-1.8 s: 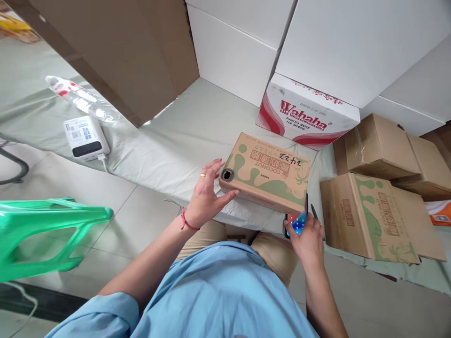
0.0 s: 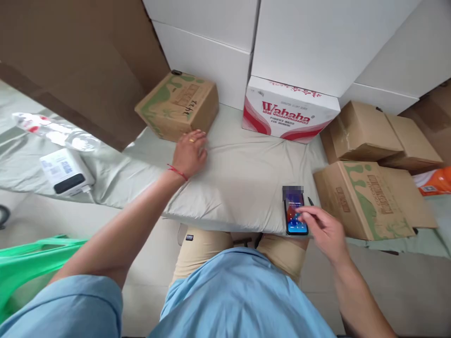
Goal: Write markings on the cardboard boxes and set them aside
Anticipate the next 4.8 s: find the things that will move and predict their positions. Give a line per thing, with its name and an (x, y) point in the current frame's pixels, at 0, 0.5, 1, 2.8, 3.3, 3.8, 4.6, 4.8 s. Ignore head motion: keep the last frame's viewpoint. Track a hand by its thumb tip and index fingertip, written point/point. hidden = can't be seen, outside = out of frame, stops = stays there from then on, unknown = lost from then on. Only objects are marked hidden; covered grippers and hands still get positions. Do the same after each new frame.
green-printed coconut cardboard box: (362, 200) (362, 200) (363, 203) (223, 186) (232, 184) (234, 176) (205, 193) (212, 184)
left hand: (214, 154)/(211, 147) (244, 203)/(244, 206) (332, 232)/(329, 214) unknown
right hand: (305, 215)/(299, 213) (426, 231)/(416, 230) (423, 240)/(391, 231) (247, 160)/(251, 152) (274, 186)/(270, 184) (272, 207)/(271, 189) (262, 240)/(260, 227) (267, 233)/(269, 214)

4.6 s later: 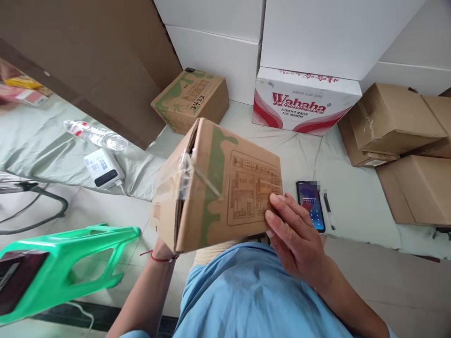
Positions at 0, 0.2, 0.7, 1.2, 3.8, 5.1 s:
green-printed coconut cardboard box: (217, 186) (223, 177) (245, 189) (251, 176) (241, 156) (279, 165)
black and clear pen: (328, 209) (328, 209) (328, 209) (328, 209) hidden (383, 198)
left hand: (178, 221)/(189, 202) (180, 219)/(185, 198) (147, 218)/(192, 208) (193, 200)/(210, 191) unknown
right hand: (273, 232)/(269, 216) (279, 225)/(279, 204) (280, 210)/(295, 177) (281, 197)/(283, 182) (295, 189)/(293, 185) (378, 203)/(377, 191)

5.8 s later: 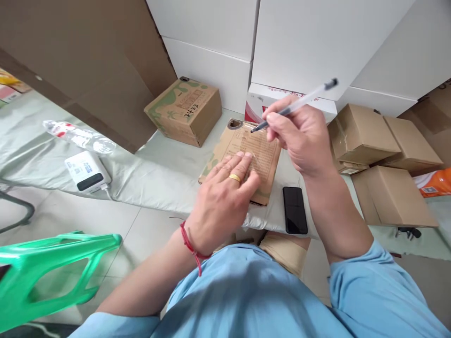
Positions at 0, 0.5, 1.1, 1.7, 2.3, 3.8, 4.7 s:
green-printed coconut cardboard box: (243, 161) (246, 167) (246, 166) (245, 167) (256, 162) (287, 156) (290, 155)
black smartphone: (295, 210) (295, 210) (295, 210) (295, 210) (295, 210) (290, 208) (363, 185)
black and clear pen: (294, 105) (237, 103) (244, 103) (251, 98) (303, 174) (334, 195) (334, 195)
left hand: (245, 182)/(257, 178) (243, 184)/(253, 180) (243, 184)/(253, 179) (243, 184)/(255, 178) (240, 176)/(233, 153) (284, 180)/(302, 165) (291, 181)/(308, 166)
right hand: (263, 113)/(265, 122) (224, 112)/(232, 121) (235, 112)/(239, 121) (240, 99)/(244, 112) (291, 162)/(293, 165) (281, 219)/(301, 211) (335, 201)/(368, 186)

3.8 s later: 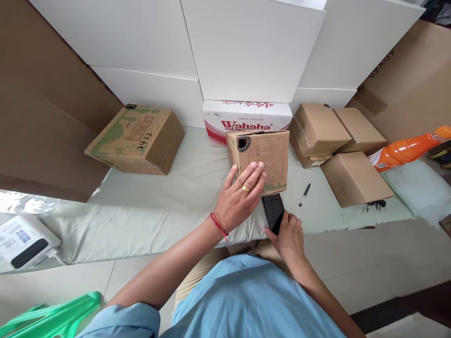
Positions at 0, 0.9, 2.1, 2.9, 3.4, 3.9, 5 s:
green-printed coconut cardboard box: (259, 162) (265, 164) (257, 170) (264, 169) (178, 211) (97, 223) (124, 208)
black smartphone: (273, 212) (323, 188) (302, 193) (283, 211) stops
left hand: (257, 193)/(268, 175) (263, 192)/(274, 175) (246, 196)/(256, 180) (242, 204)/(241, 182) (170, 255)/(158, 235) (77, 294)/(48, 274) (165, 189)/(152, 168)
right hand: (267, 225)/(284, 212) (304, 205)/(328, 182) (291, 202)/(310, 192) (302, 176)/(279, 178) (234, 201)/(209, 221) (160, 230)/(156, 236) (234, 222)/(230, 225)

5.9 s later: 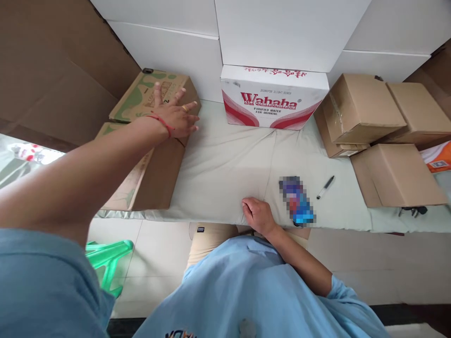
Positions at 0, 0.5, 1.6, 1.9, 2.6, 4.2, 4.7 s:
black and clear pen: (326, 187) (326, 187) (326, 187) (326, 187) (326, 187) (324, 187) (344, 184)
plain taped cardboard box: (363, 109) (363, 109) (363, 109) (363, 109) (362, 107) (213, 193) (215, 194)
left hand: (197, 124)/(196, 122) (196, 111)/(188, 104) (206, 192)/(202, 205) (210, 197)/(208, 206) (208, 197)/(207, 207) (192, 205)/(187, 195) (196, 205)/(188, 194)
right hand: (244, 205)/(239, 207) (246, 205)/(241, 207) (317, 184)/(313, 176) (343, 144)/(363, 130) (332, 143)/(350, 121) (321, 187)/(331, 186) (341, 190)/(350, 182)

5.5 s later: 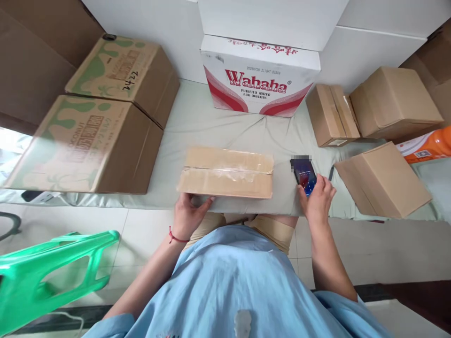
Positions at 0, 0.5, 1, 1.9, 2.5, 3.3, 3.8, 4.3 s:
plain taped cardboard box: (227, 173) (270, 172) (256, 176) (230, 169) (246, 177) (249, 166) (216, 162) (240, 172)
left hand: (211, 197)/(199, 189) (233, 219)/(237, 189) (200, 196)/(220, 191) (171, 184)/(178, 188) (173, 186)/(197, 186) (216, 222)/(220, 196) (188, 210)/(177, 191) (171, 211)/(170, 187)
right hand: (300, 184)/(316, 174) (313, 185)/(307, 178) (307, 188)/(296, 183) (272, 214)/(267, 197) (281, 201)/(286, 179) (288, 194)/(289, 186) (259, 211)/(252, 192) (270, 216)/(274, 186)

